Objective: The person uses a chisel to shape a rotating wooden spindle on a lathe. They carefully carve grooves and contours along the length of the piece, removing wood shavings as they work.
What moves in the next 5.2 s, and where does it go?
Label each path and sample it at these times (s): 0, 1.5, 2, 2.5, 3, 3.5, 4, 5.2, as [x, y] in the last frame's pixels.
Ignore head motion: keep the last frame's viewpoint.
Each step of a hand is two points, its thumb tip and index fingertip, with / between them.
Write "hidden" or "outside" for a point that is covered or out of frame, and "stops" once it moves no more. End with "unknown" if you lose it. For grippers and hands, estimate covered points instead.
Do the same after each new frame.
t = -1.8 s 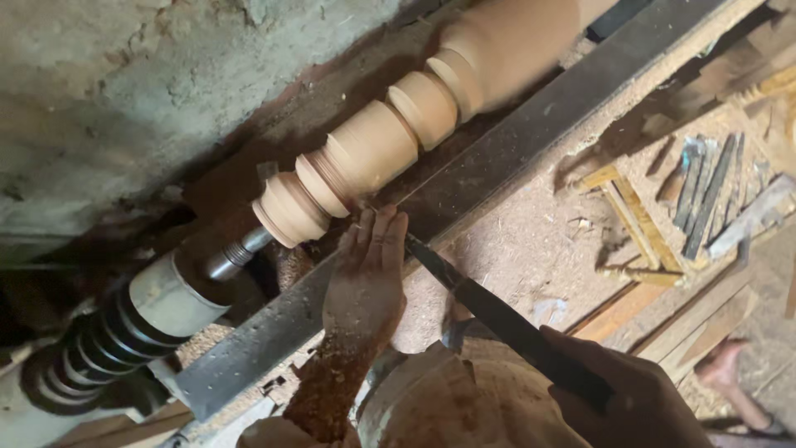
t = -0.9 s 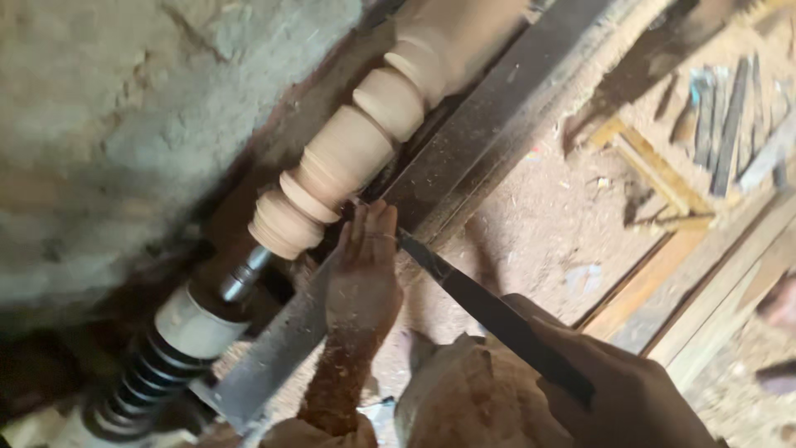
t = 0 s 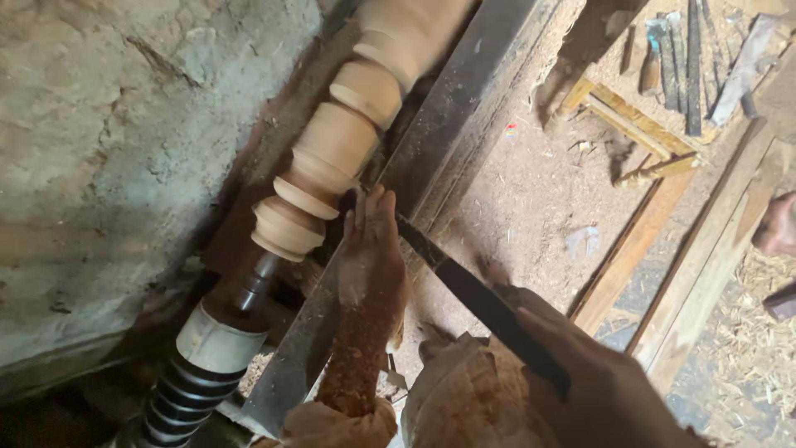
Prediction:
long dark turning chisel: [463, 286] [487, 258] [472, 281] [490, 223] [471, 280] [493, 252] [495, 193] [493, 195]
right hand: [533, 376]/[528, 314] [566, 323]/[551, 276] [548, 361]/[541, 311] [587, 264]/[565, 228] [541, 357]/[528, 292] [582, 314]/[565, 260] [609, 205]/[573, 172] [603, 209]/[571, 177]

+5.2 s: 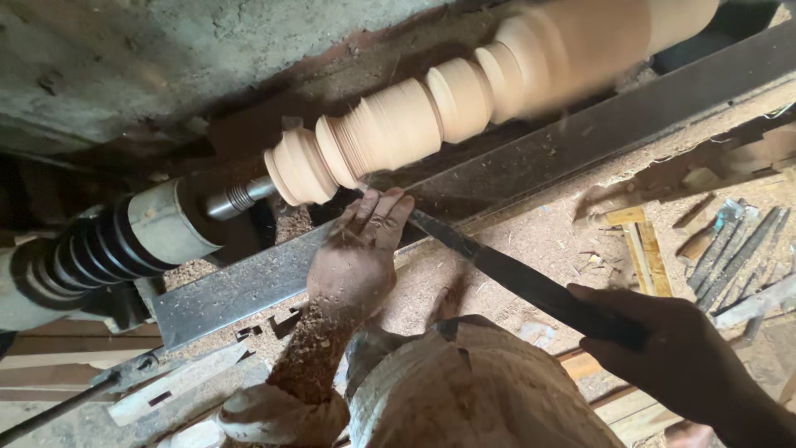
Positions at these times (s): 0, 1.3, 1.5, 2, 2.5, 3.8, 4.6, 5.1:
long dark turning chisel: [501, 266] [471, 305] [502, 281] [492, 279] [493, 290] [425, 333] [489, 290] [491, 281]
left hand: [374, 230]/[407, 193] [383, 242]/[402, 197] [386, 246]/[402, 193] [379, 234]/[403, 196] [380, 241]/[401, 195] [388, 243]/[408, 195] [382, 235]/[400, 191] [372, 235]/[397, 189]
right hand: [584, 345]/[577, 296] [515, 403]/[528, 351] [573, 367]/[565, 309] [570, 371]/[570, 322] [564, 384]/[566, 333] [429, 445]/[467, 389] [547, 382]/[548, 325] [557, 370]/[553, 318]

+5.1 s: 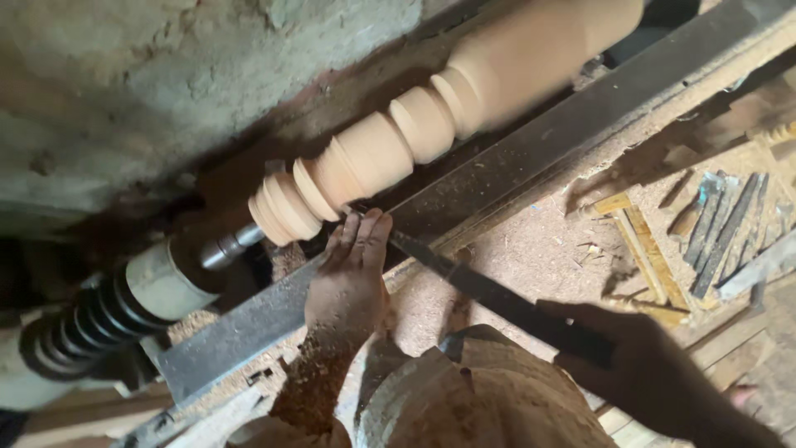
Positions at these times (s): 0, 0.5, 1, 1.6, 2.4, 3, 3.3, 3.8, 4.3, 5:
long dark turning chisel: [483, 289] [431, 336] [409, 342] [421, 312] [416, 307] [416, 301] [424, 309] [419, 302] [414, 306] [412, 293]
right hand: [561, 366]/[549, 316] outside/[474, 375] outside/[448, 387] [424, 431]/[451, 380] [418, 431]/[447, 360] [415, 416]/[444, 360] [430, 425]/[456, 373] [416, 421]/[445, 357] [412, 426]/[439, 361] [405, 409]/[435, 345]

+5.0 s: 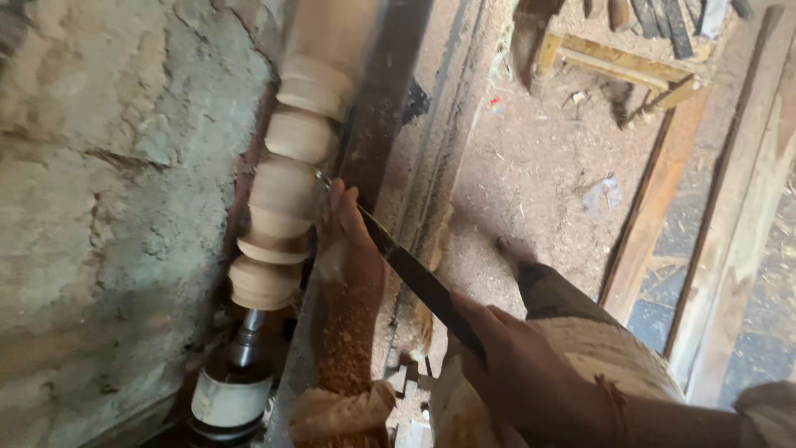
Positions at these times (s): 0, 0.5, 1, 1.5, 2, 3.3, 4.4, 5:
long dark turning chisel: [402, 264] [403, 258] [429, 241] [436, 231] [460, 190] [454, 201] [462, 229] [455, 224]
left hand: [363, 211]/[345, 165] [361, 208]/[342, 161] [365, 224]/[349, 176] [378, 227]/[352, 174] [391, 214]/[359, 166] [376, 217]/[361, 172] [371, 256]/[346, 223] [366, 268]/[337, 224]
right hand: [465, 354]/[450, 287] [464, 342]/[449, 286] [516, 316]/[486, 260] [532, 284]/[504, 243] [551, 224]/[523, 183] [548, 236]/[516, 193] [566, 250]/[541, 204] [574, 234]/[539, 200]

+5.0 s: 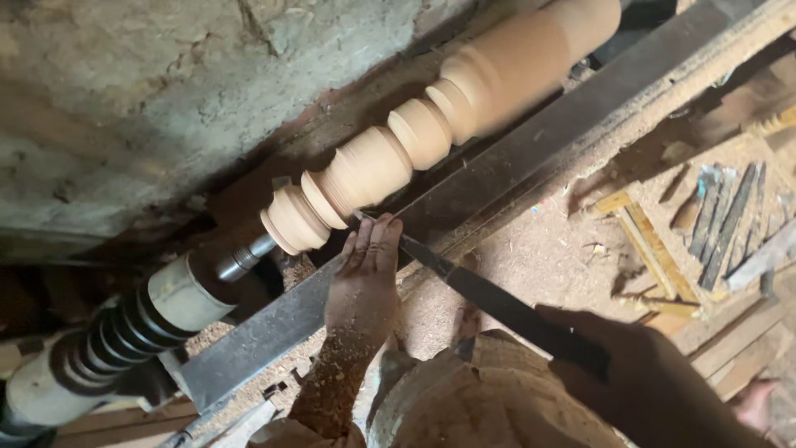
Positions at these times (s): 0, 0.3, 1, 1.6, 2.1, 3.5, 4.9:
long dark turning chisel: [483, 295] [461, 332] [465, 340] [458, 332] [466, 320] [474, 316] [663, 193]
left hand: [380, 270]/[389, 220] [383, 274]/[391, 224] [388, 271]/[404, 223] [388, 268]/[405, 226] [388, 271]/[404, 221] [388, 271]/[404, 222] [595, 147]/[620, 105]
right hand: [571, 377]/[558, 326] [515, 438]/[524, 373] [501, 433]/[511, 376] [499, 432]/[516, 387] [508, 413]/[516, 363] [534, 415]/[537, 367] [704, 276]/[708, 231]

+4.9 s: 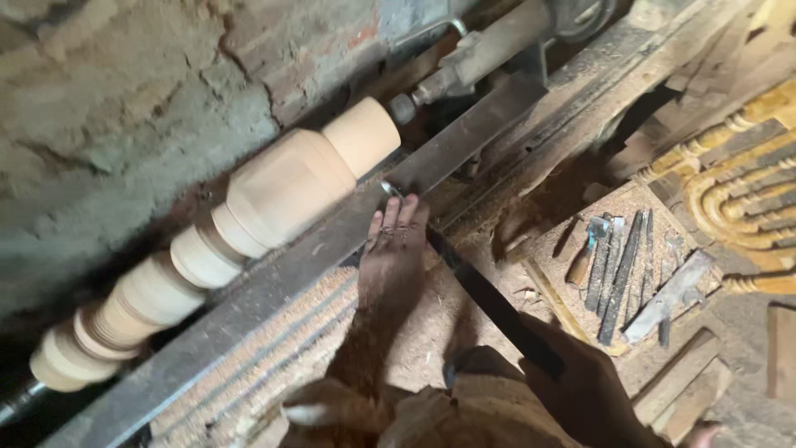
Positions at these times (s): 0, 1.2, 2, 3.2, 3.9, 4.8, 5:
long dark turning chisel: [474, 284] [472, 257] [466, 264] [470, 257] [467, 262] [466, 264] [472, 266]
left hand: [407, 242]/[420, 203] [388, 225]/[402, 188] [384, 230]/[399, 191] [420, 227]/[402, 182] [393, 227]/[398, 194] [387, 236]/[397, 197] [401, 234]/[402, 192]
right hand: [521, 367]/[528, 317] [541, 329]/[532, 277] [531, 349]/[530, 296] [533, 327]/[531, 276] [528, 333]/[527, 280] [537, 328]/[530, 284] [538, 344]/[532, 300]

